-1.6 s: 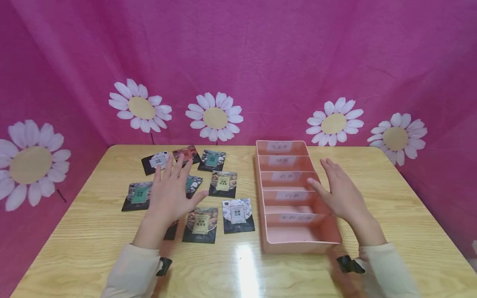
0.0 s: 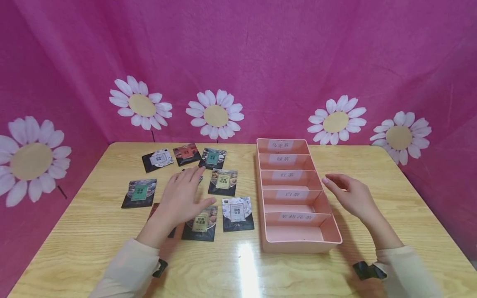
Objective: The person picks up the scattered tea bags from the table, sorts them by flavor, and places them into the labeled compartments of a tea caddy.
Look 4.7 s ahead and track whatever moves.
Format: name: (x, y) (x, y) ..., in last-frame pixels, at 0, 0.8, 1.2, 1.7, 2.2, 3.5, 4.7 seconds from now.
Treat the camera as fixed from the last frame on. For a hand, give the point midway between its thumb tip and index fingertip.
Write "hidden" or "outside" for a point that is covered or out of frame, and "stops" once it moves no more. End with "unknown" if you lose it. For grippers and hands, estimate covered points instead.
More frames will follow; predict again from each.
left hand: (214, 181) (223, 186) (226, 186) (227, 188) (231, 191) (236, 205) (236, 205)
right hand: (324, 176) (327, 181) (329, 184) (327, 188) (325, 191) (322, 196) (322, 197)

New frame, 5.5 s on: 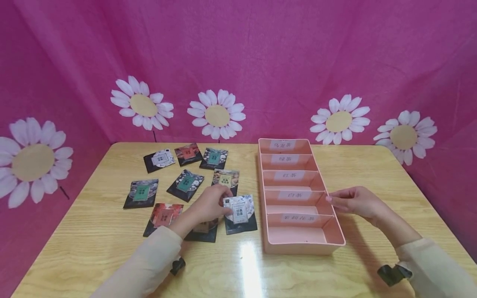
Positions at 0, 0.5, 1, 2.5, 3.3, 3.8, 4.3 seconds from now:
white and black tea bag: (240, 214) (241, 216) (243, 221) (237, 217) (240, 207) (249, 198) (261, 194)
left hand: (237, 202) (236, 202) (237, 205) (233, 201) (235, 191) (243, 182) (255, 177)

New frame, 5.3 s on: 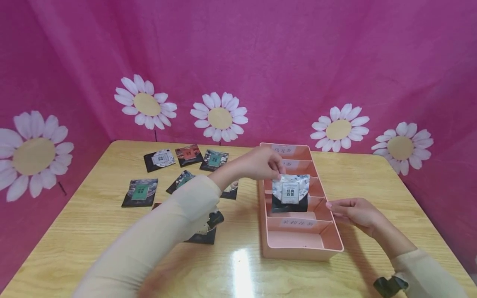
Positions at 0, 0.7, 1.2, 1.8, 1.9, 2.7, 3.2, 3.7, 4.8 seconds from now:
white and black tea bag: (290, 194) (297, 200) (295, 206) (295, 212) (295, 212) (299, 211) (296, 209) stops
left hand: (282, 177) (288, 182) (286, 189) (286, 199) (287, 199) (291, 200) (294, 195) (283, 188) (231, 202)

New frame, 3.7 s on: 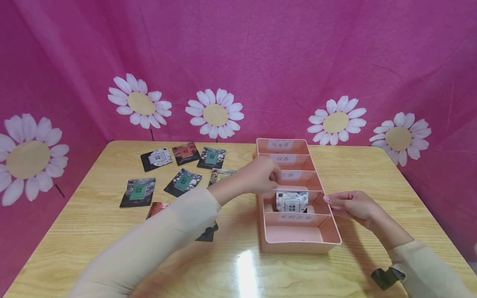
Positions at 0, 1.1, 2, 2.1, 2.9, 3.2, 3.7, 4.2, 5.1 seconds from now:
yellow-label black tea bag: (206, 234) (206, 234) (206, 234) (206, 234) (210, 223) (214, 223) (217, 223) (218, 222) (223, 208)
left hand: (280, 184) (228, 200) (205, 210) (204, 211) (206, 212) (209, 212) (212, 208) (214, 204) (221, 192)

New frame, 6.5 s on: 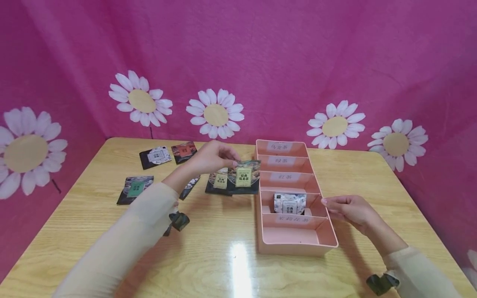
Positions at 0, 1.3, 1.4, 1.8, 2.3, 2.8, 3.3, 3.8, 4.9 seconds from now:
yellow-label black tea bag: (243, 177) (264, 151) (266, 150) (272, 144) (275, 136) (273, 141) (276, 149) (284, 152) (278, 151)
left hand: (241, 162) (261, 138) (262, 137) (266, 132) (268, 126) (266, 132) (268, 142) (276, 147) (253, 145)

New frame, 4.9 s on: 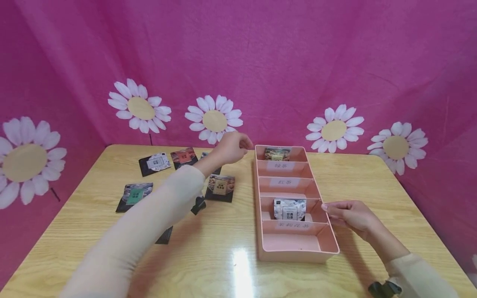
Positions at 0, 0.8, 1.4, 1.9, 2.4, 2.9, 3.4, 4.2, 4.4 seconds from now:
yellow-label black tea bag: (221, 188) (221, 188) (221, 188) (222, 188) (223, 189) (225, 191) (226, 194) stops
left hand: (251, 149) (224, 170) (215, 173) (216, 173) (216, 175) (218, 175) (220, 177) (224, 178) (225, 178)

